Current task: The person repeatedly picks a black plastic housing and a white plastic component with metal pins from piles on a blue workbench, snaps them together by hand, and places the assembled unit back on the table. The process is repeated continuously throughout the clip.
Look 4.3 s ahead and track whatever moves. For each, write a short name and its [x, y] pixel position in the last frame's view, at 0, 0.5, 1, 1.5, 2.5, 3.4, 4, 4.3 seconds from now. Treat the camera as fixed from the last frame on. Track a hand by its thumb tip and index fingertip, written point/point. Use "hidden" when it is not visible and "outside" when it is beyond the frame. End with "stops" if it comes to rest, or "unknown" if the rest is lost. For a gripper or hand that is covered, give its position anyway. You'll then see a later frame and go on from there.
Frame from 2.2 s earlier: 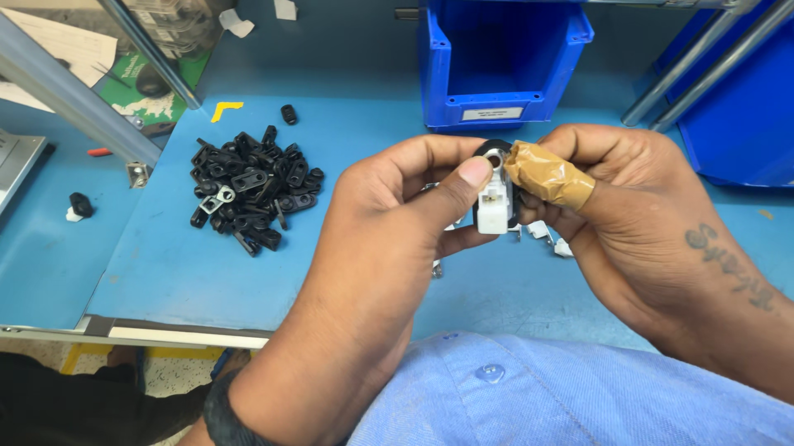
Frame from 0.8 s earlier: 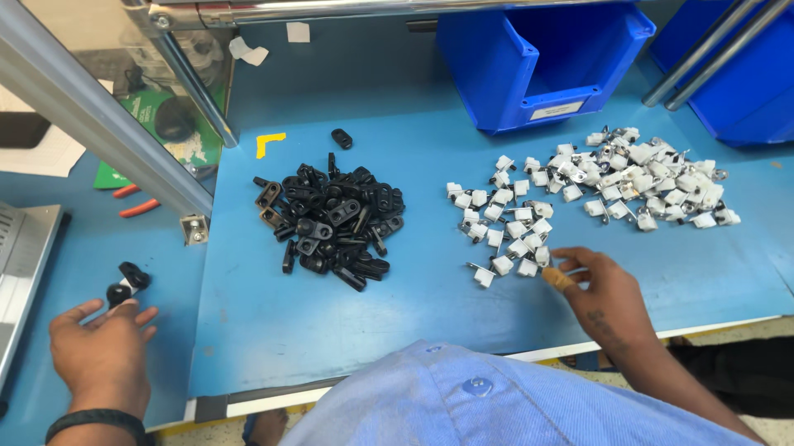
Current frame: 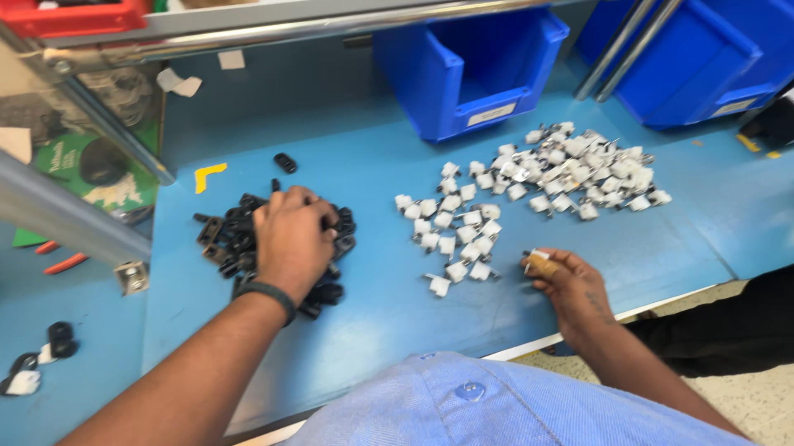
black plastic housing: hidden [474, 236] [695, 208] outside outside outside outside outside
white component with metal pins: [536, 258] [558, 230] [714, 188] outside outside outside outside outside
left hand: [331, 233]/[333, 219] [465, 252]/[457, 229] [651, 197]/[633, 194] [748, 188]/[742, 159] outside outside outside outside
right hand: [541, 264]/[538, 253] [555, 244]/[538, 229] [667, 221]/[659, 191] [778, 200]/[738, 175] outside outside/[767, 152] outside/[753, 159] outside/[757, 148]

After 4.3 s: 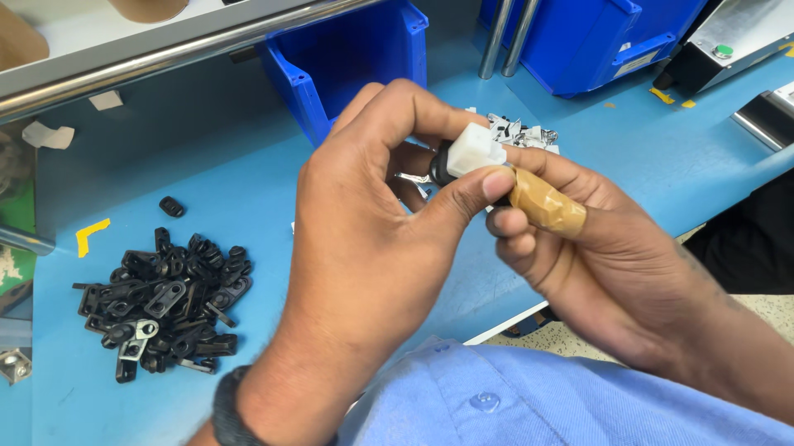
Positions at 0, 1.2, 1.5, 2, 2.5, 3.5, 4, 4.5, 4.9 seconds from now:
black plastic housing: [443, 164] [177, 237] outside outside outside hidden hidden hidden hidden
white component with metal pins: [475, 151] [190, 315] outside outside outside hidden hidden hidden hidden
black plastic housing: hidden hidden hidden hidden hidden [242, 231] [370, 264] [449, 201] [526, 180]
white component with metal pins: hidden hidden hidden hidden [293, 275] [340, 270] [386, 247] [488, 188] [569, 156]
left hand: [512, 172]/[476, 143] [238, 232]/[278, 199] [83, 263]/[121, 227] outside outside [239, 224]/[229, 220] [369, 245]/[373, 231] [451, 222]/[462, 175] [536, 211]/[523, 138]
right hand: [534, 181]/[484, 159] [322, 238]/[322, 232] [141, 327]/[126, 254] [223, 341]/[240, 325] [299, 290]/[289, 269] [336, 285]/[337, 271] [393, 266]/[388, 239] [509, 210]/[488, 201] [567, 188]/[562, 151]

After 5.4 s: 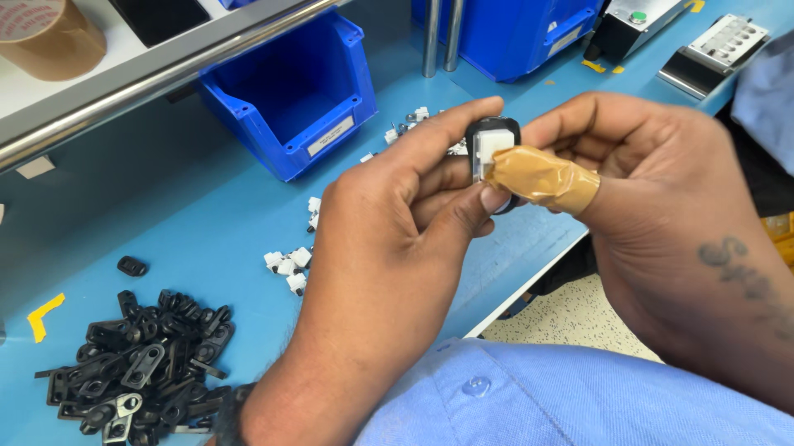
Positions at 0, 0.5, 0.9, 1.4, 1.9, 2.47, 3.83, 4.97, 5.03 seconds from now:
black plastic housing: [494, 129] [474, 118] [437, 118] [451, 162] [461, 155] [472, 147] [424, 136] [562, 38] [568, 53]
white component with metal pins: [493, 149] [476, 145] [459, 131] [481, 154] [491, 145] [502, 135] [387, 131] [577, 26] [586, 42]
left hand: [491, 196]/[498, 107] [485, 179]/[489, 122] [482, 156]/[441, 141] [537, 165]/[508, 124] outside [548, 150]/[525, 119] [416, 144]/[400, 120] [588, 46]/[577, 26] [596, 61]/[584, 40]
right hand: [520, 172]/[511, 151] [523, 155]/[498, 152] [528, 151]/[485, 138] [561, 178]/[504, 160] [668, 41]/[648, 29] [567, 112]/[514, 149] unknown

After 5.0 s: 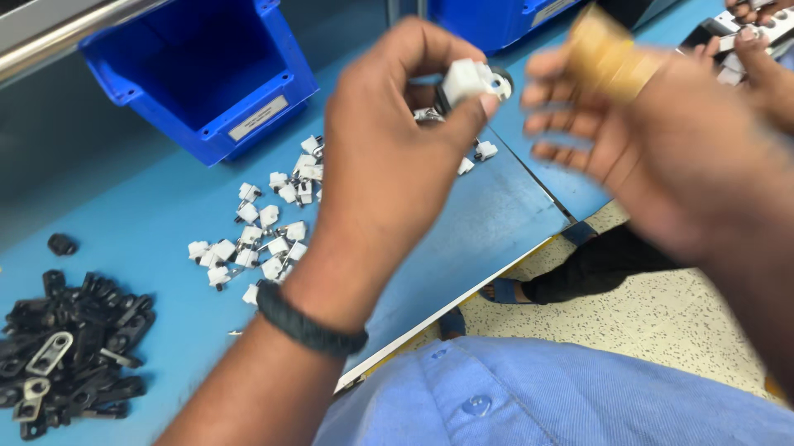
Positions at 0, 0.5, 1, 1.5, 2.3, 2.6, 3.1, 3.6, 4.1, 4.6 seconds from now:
left hand: [483, 108]/[465, 80] [358, 200]/[359, 181] outside/[72, 206] outside outside outside outside outside outside outside
right hand: [606, 56]/[555, 76] [398, 181]/[401, 163] [141, 282]/[176, 238] outside/[16, 374] outside outside outside outside outside outside

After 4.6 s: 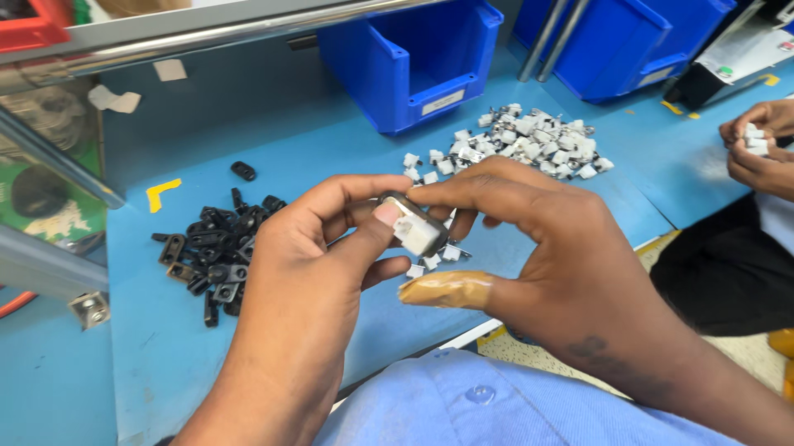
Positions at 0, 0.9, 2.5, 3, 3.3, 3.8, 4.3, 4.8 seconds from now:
black plastic housing: [419, 213] [316, 235] [52, 401] [71, 400] [83, 399] [107, 398] stops
white component with metal pins: [417, 233] [326, 266] [64, 409] [80, 405] [91, 402] [111, 397] stops
black plastic housing: hidden hidden hidden hidden [333, 193] [472, 198] [617, 132] outside
white component with metal pins: hidden hidden hidden hidden hidden [499, 205] [642, 145] outside
left hand: [405, 205]/[422, 187] [314, 245]/[325, 216] [35, 391]/[2, 393] [335, 231]/[322, 220] [338, 200]/[337, 193] [483, 202]/[478, 186] [629, 139]/[616, 132] outside
right hand: [436, 277]/[419, 198] [387, 217]/[376, 214] [439, 266]/[431, 243] [439, 284]/[432, 277] [466, 262]/[457, 255] [503, 216]/[491, 203] [650, 167]/[651, 131] outside

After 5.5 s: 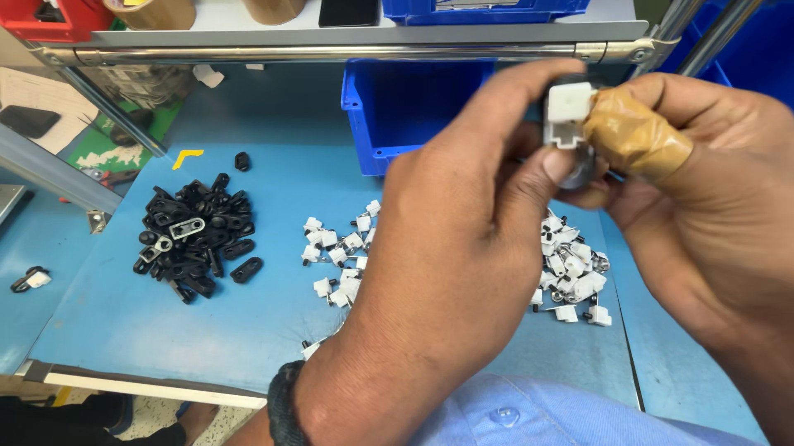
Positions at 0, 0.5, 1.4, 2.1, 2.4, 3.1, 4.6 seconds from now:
black plastic housing: [567, 84] [564, 134] [585, 188] [639, 216] [610, 181] [381, 255] [10, 256]
white component with metal pins: [568, 113] [587, 125] [626, 184] [606, 288] [574, 251] [366, 245] [20, 249]
black plastic housing: [247, 269] [247, 269] [247, 269] [247, 269] [247, 269] [247, 269] [247, 243]
white component with metal pins: [310, 351] [310, 351] [310, 351] hidden hidden hidden [322, 316]
left hand: [564, 158]/[579, 69] [584, 172]/[563, 135] [669, 211]/[621, 180] [612, 223]/[629, 222] [574, 195]/[596, 181] [351, 238]/[380, 235] [228, 253]/[228, 239]
right hand: [617, 102]/[590, 115] [659, 161]/[604, 141] [676, 239]/[611, 201] [645, 252]/[628, 240] [607, 238]/[595, 227] [341, 301]/[338, 218] [310, 323]/[314, 302]

